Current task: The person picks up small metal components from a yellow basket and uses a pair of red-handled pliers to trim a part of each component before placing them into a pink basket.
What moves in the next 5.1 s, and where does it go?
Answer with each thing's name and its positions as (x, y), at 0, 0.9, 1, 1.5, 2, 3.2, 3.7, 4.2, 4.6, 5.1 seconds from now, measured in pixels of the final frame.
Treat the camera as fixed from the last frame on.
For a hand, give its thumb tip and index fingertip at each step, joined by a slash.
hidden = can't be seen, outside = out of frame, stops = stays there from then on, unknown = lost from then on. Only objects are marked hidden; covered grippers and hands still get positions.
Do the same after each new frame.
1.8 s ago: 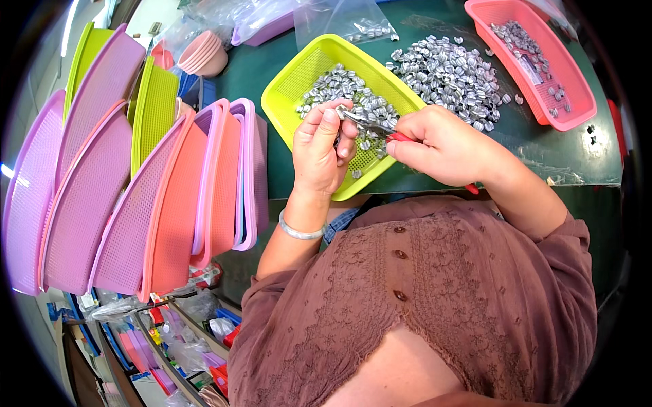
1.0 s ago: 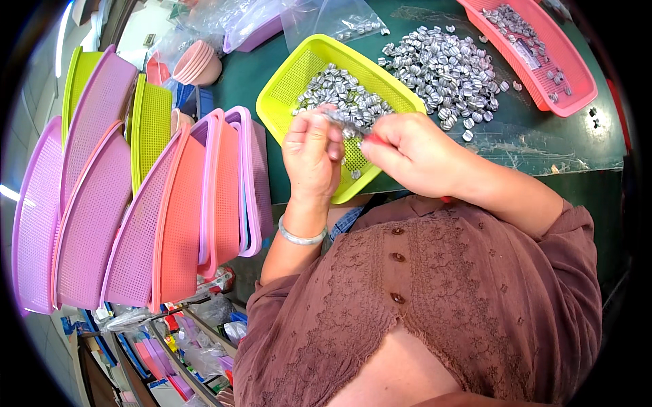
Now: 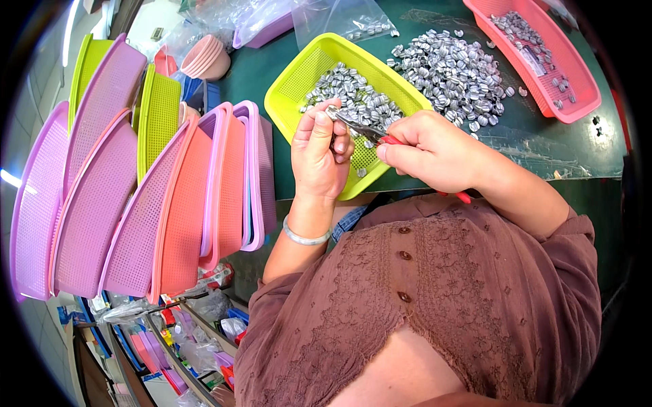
red-handled pliers: (379, 136) (375, 125) (384, 78) (392, 130) (388, 138) hidden hidden hidden hidden hidden
handful of small silver metal components: (333, 140) (339, 145) (337, 149) (330, 140) (333, 143) (323, 131) (319, 132) (327, 130) stops
small silver metal component: (332, 111) (340, 118) (338, 123) (330, 111) (332, 113) hidden hidden hidden hidden hidden
left hand: (319, 113)/(334, 101) (335, 121)/(348, 116) (331, 122)/(346, 116) (314, 110)/(335, 102) (316, 113)/(336, 103) (315, 119)/(322, 103) (308, 118)/(318, 106) (315, 110)/(329, 102) (319, 107)/(334, 100) (324, 108)/(335, 101)
right hand: (382, 153)/(405, 166) (374, 128)/(387, 140) (386, 103)/(400, 117) (395, 145)/(412, 155) (393, 154)/(419, 165) unknown

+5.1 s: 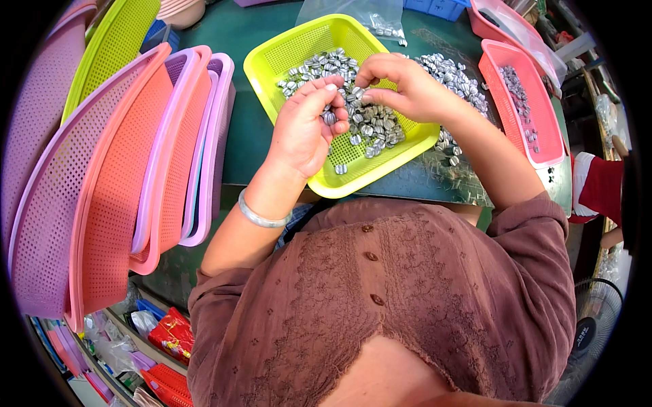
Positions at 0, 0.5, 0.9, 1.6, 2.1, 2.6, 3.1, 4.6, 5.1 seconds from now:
handful of small silver metal components: (329, 115) (336, 121) (335, 121) (334, 123) (331, 106) (331, 112) (331, 112) (339, 127) (339, 127)
left hand: (332, 87)/(344, 85) (342, 91)/(354, 99) (341, 91)/(350, 98) (345, 90)/(348, 98) (319, 85)/(341, 80) (329, 88)/(343, 84) (332, 88)/(344, 86) (351, 97)/(355, 97) (353, 99)/(356, 97)
right hand: (370, 97)/(366, 87) (371, 98)/(365, 86) (369, 98)/(367, 84) (373, 96)/(369, 87) (372, 107)/(365, 104) (374, 104)/(362, 105) (368, 95)/(362, 86) (372, 96)/(367, 84) (372, 98)/(368, 88)

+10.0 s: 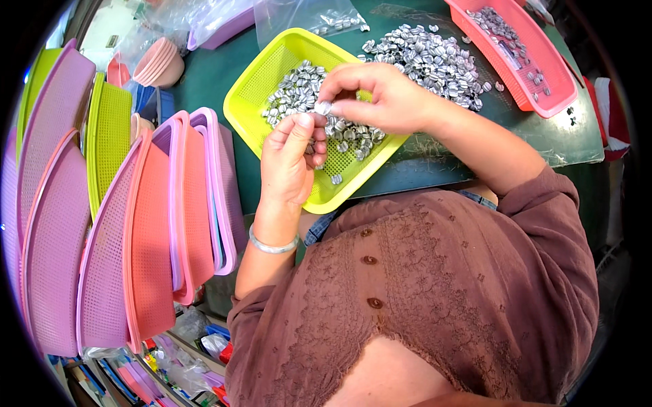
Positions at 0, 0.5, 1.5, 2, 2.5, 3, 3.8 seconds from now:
left hand: (304, 116)/(318, 119) (290, 110)/(312, 105) (309, 110)/(319, 112) (318, 114)/(323, 121) (315, 115)/(323, 119) (314, 117)/(323, 115) (318, 118)/(324, 111)
right hand: (340, 106)/(330, 98) (516, 15)/(512, 1) (341, 112)/(333, 102) (333, 126)/(327, 105) (332, 124)/(322, 103) (333, 118)/(327, 105) (336, 118)/(330, 110)

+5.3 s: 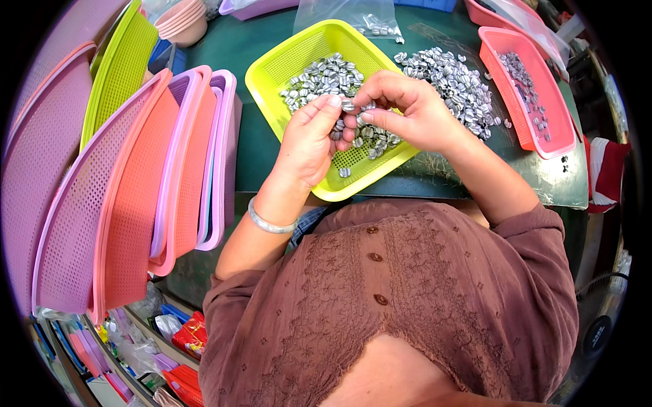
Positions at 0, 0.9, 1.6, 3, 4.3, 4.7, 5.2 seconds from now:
small silver metal component: (348, 106) (344, 114) (505, 47) hidden hidden hidden hidden
left hand: (335, 96)/(350, 108) (330, 99)/(351, 116) (339, 102)/(359, 118) (352, 108)/(358, 106) (352, 107)/(359, 111) (347, 108)/(359, 108) (341, 104)/(356, 107)
right hand: (368, 118)/(360, 106) (363, 126)/(353, 112) (507, 54)/(510, 47) (368, 109)/(356, 84) (372, 106)/(365, 96) (373, 109)/(367, 95) (367, 112)/(367, 102)

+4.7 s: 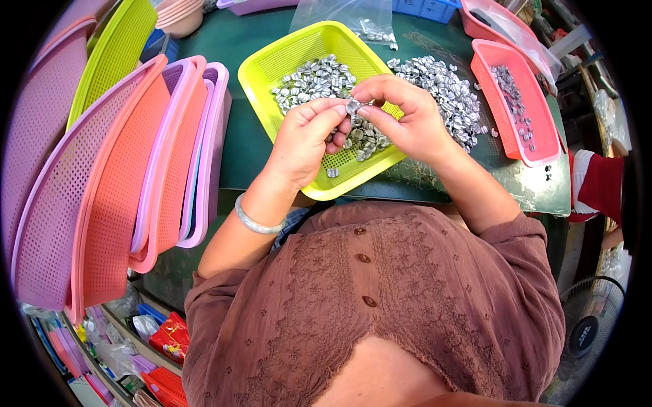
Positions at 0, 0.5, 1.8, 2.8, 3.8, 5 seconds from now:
small silver metal component: (352, 107) (349, 105) (333, 99) (330, 105) hidden hidden
left hand: (341, 107)/(352, 109) (336, 103)/(350, 108) (319, 96)/(338, 110) (317, 97)/(340, 111) (341, 103)/(347, 107) (336, 98)/(341, 107)
right hand: (366, 111)/(362, 96) (361, 113)/(362, 103) (369, 109)/(364, 98) (366, 114)/(360, 115) (363, 108)/(350, 75) (360, 108)/(352, 72)

